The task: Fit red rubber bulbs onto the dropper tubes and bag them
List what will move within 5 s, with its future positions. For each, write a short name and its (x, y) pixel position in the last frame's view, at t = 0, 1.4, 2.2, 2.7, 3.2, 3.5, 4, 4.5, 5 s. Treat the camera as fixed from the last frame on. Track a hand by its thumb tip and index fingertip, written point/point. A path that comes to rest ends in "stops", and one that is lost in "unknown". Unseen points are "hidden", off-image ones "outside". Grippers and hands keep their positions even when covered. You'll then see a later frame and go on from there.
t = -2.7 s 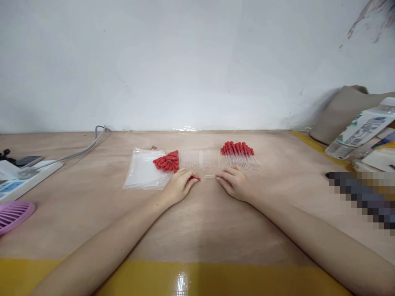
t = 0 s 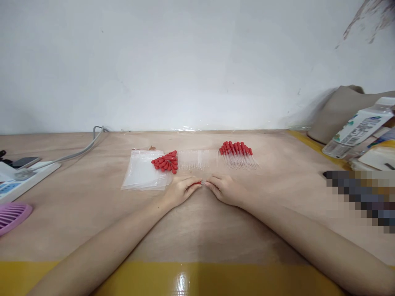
red rubber bulb: (198, 183) (214, 151) stops
clear dropper tube: (207, 183) (215, 160) stops
red rubber bulb: (174, 153) (174, 153) (174, 153) (174, 153) (174, 152) (175, 153) (179, 148) (196, 175) (197, 177)
left hand: (201, 186)/(204, 182) (198, 184)/(202, 181) (196, 184)/(199, 182) (176, 166)/(177, 164) (172, 151)/(174, 152) (175, 154)/(177, 156) (180, 150)/(179, 149) (199, 179)/(193, 178) (200, 180)/(202, 177)
right hand: (207, 184)/(209, 187) (213, 154)/(217, 157) (213, 157)/(214, 159) (224, 175)/(216, 173) (223, 176)/(218, 178) (224, 176)/(218, 178) (224, 176)/(220, 178) (221, 176)/(216, 175) (215, 182)/(210, 180)

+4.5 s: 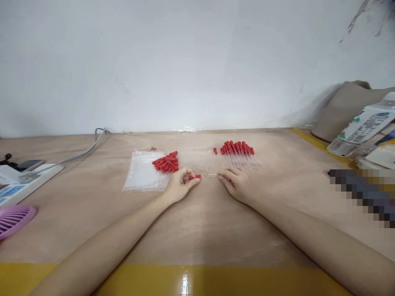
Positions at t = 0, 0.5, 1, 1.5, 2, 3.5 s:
red rubber bulb: (196, 176) (198, 177) (199, 180) (200, 185) (198, 181) (219, 147)
clear dropper tube: (217, 175) (212, 179) (212, 181) (213, 184) (212, 180) (221, 157)
left hand: (199, 180)/(194, 178) (201, 181)/(202, 178) (201, 181)/(203, 181) (204, 187)/(206, 186) (202, 184)/(202, 181) (198, 183)/(202, 178)
right hand: (222, 177)/(217, 176) (215, 182)/(211, 180) (214, 184)/(210, 183) (216, 183)/(212, 185) (218, 182)/(215, 183) (222, 153)/(225, 160)

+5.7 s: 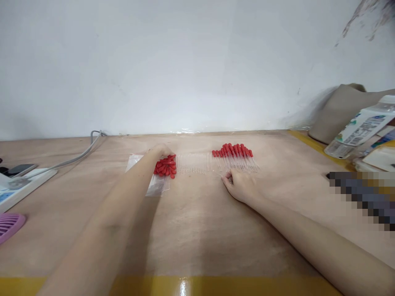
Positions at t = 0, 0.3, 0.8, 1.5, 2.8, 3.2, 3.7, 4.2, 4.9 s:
red rubber bulb: (171, 156) (169, 141) (190, 183) (193, 184) (197, 188) (197, 190) (197, 191) (196, 191) (206, 170)
clear dropper tube: (220, 173) (221, 174) (218, 174) (210, 184) (211, 187) (211, 190) (211, 192) (209, 191) (216, 179)
left hand: (175, 155)/(170, 151) (175, 143)/(171, 148) (196, 186)/(192, 182) (196, 186)/(195, 181) (199, 191)/(202, 187) (200, 193)/(202, 190) (201, 195)/(202, 191) (200, 194)/(202, 190) (195, 190)/(195, 172)
right hand: (225, 177)/(228, 179) (226, 177)/(228, 180) (222, 177)/(217, 176) (214, 188)/(207, 186) (215, 188)/(212, 188) (214, 190)/(212, 192) (211, 191)/(213, 197) (208, 190)/(210, 196) (217, 180)/(218, 188)

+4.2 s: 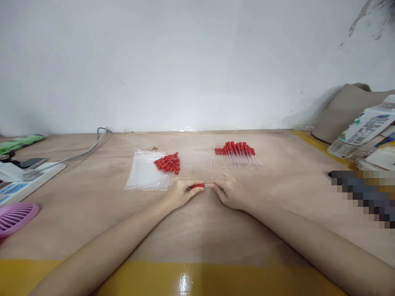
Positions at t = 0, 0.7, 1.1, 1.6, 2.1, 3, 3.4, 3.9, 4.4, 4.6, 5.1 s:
red rubber bulb: (199, 186) (209, 166) (225, 149) hidden hidden hidden hidden hidden hidden hidden hidden
clear dropper tube: (212, 186) (218, 175) hidden hidden hidden hidden hidden hidden hidden hidden hidden
red rubber bulb: hidden hidden hidden hidden (176, 171) (186, 181) (193, 182) (197, 179) (199, 180) stops
clear dropper tube: hidden hidden hidden hidden (220, 170) (222, 175) (219, 178) (218, 181) (212, 181) stops
left hand: (203, 189)/(205, 185) (198, 185)/(198, 168) (200, 188)/(205, 182) (200, 188)/(206, 182) (200, 188)/(205, 183) (184, 184)/(186, 180) (195, 182)/(196, 183) (199, 182)/(201, 178) (202, 183)/(204, 182) (202, 186)/(205, 185) (203, 187)/(205, 183)
right hand: (211, 185)/(212, 191) (220, 176)/(221, 183) (223, 154)/(225, 158) (216, 155)/(219, 158) (222, 172)/(225, 174) (222, 176)/(228, 176) (224, 175)/(227, 178) (220, 179)/(221, 180) (214, 182)/(213, 183) stops

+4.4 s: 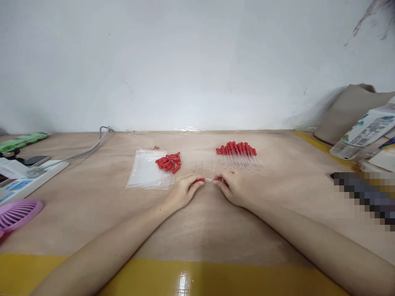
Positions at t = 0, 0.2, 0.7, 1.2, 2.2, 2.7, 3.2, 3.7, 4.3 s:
red rubber bulb: (201, 180) (202, 183) (201, 183) (201, 184) (201, 188) (214, 156) (226, 148) hidden hidden
clear dropper tube: (214, 181) (213, 183) (213, 183) (214, 183) (213, 188) (223, 165) hidden hidden hidden
left hand: (203, 182)/(206, 182) (204, 185)/(206, 184) (204, 186)/(206, 183) (204, 187)/(206, 186) (204, 191)/(208, 187) (199, 183)/(204, 172) (202, 187)/(207, 183) (202, 188)/(208, 183) (182, 171)/(180, 170)
right hand: (215, 181)/(214, 183) (215, 183)/(212, 185) (215, 184)/(212, 184) (218, 185)/(213, 185) (212, 187)/(211, 194) (224, 166)/(222, 170) (228, 152)/(230, 156) (218, 154)/(221, 157) (225, 172)/(226, 175)

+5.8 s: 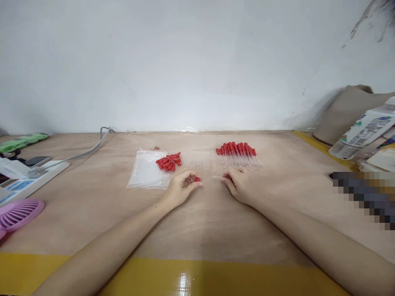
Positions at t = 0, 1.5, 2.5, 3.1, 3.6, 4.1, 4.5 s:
red rubber bulb: (196, 179) (203, 186) (202, 186) (231, 149) (230, 149) hidden hidden
clear dropper tube: (222, 178) (215, 187) (215, 187) (237, 157) hidden hidden hidden
left hand: (203, 182)/(199, 180) (207, 190)/(209, 187) (206, 190)/(208, 186) (201, 185)/(205, 180) stops
right hand: (224, 178)/(223, 181) (217, 187)/(212, 186) (215, 187)/(216, 191) (230, 155)/(230, 160) (226, 151)/(229, 158) (221, 152)/(224, 158) (218, 154)/(222, 158)

